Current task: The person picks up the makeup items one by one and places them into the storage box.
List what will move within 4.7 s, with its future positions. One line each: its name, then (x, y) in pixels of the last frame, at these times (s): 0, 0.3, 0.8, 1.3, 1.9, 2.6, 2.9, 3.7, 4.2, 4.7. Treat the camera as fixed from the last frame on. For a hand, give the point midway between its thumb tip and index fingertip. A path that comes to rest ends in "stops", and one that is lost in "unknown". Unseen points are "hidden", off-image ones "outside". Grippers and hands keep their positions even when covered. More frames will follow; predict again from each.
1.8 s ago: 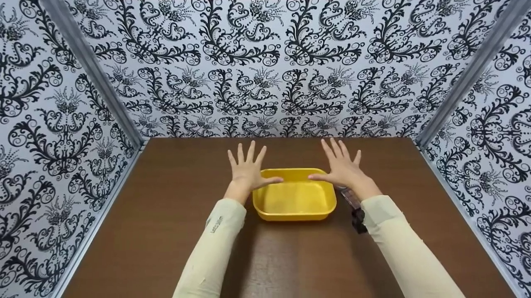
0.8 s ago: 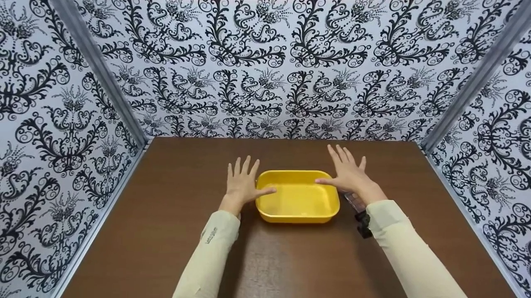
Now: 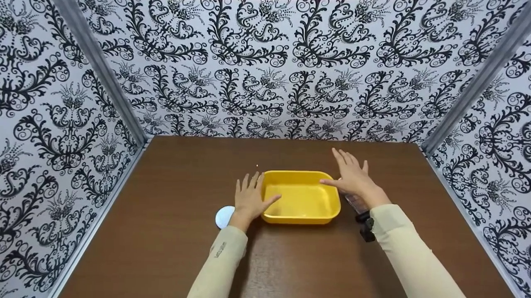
small white-lidded cosmetic jar: hidden (343, 185) (343, 185) (343, 185) (341, 182) (342, 183) (342, 183) (341, 181) (339, 168) (321, 163)
right hand: (328, 166) (334, 166) (342, 170) (343, 180) (343, 185) (342, 184) (342, 185) (342, 182) (340, 168) (321, 162)

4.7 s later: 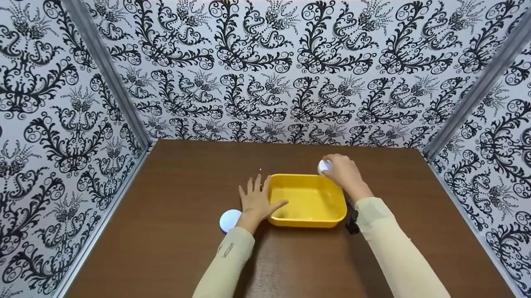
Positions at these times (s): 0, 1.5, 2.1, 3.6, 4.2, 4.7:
small white-lidded cosmetic jar: (325, 167) (279, 186) (276, 190) stops
right hand: (324, 166) (279, 187) (276, 194) (321, 184) (368, 200) (388, 216)

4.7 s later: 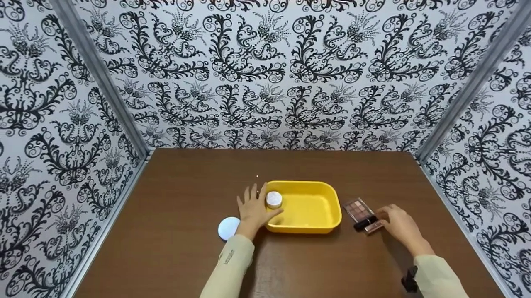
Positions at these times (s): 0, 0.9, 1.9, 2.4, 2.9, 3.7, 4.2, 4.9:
rose-gold lipstick tube: (374, 226) (372, 230) (339, 200) (306, 198) (299, 200) (293, 205) (286, 202) (287, 203)
right hand: (381, 220) (382, 231) (349, 207) (317, 205) (309, 208) (302, 214) (293, 212) (314, 196)

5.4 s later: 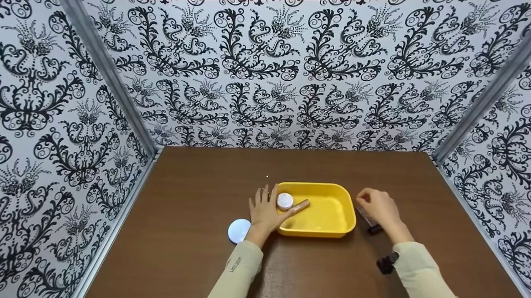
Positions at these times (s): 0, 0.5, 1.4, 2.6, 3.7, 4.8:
black lipstick tube: (375, 229) (375, 229) (379, 230) (371, 211) (323, 215) (303, 213)
right hand: (359, 201) (381, 214) (387, 224) (376, 201) (327, 205) (311, 212)

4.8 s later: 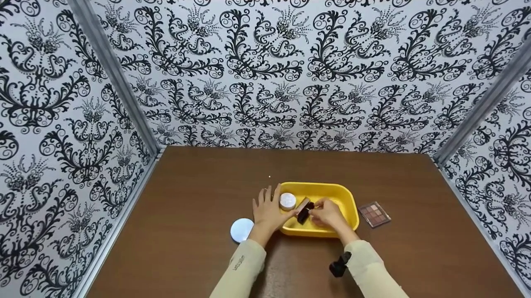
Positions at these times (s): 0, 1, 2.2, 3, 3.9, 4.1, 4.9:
right hand: (314, 212) (309, 208) (365, 193) (386, 208) (385, 219) stops

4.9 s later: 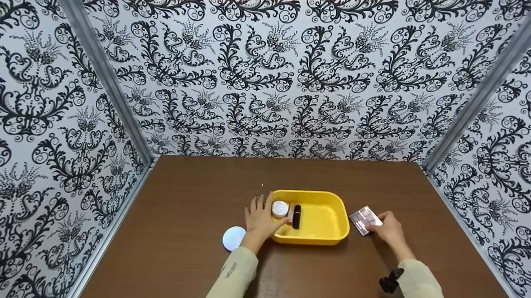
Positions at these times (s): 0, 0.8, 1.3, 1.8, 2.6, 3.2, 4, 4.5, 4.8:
eyeshadow palette: (365, 220) (369, 213) (362, 202) (343, 198) (321, 210) (315, 217) stops
right hand: (376, 225) (382, 216) (375, 204) (357, 195) (330, 203) (322, 207) (322, 211) (322, 209) (336, 203)

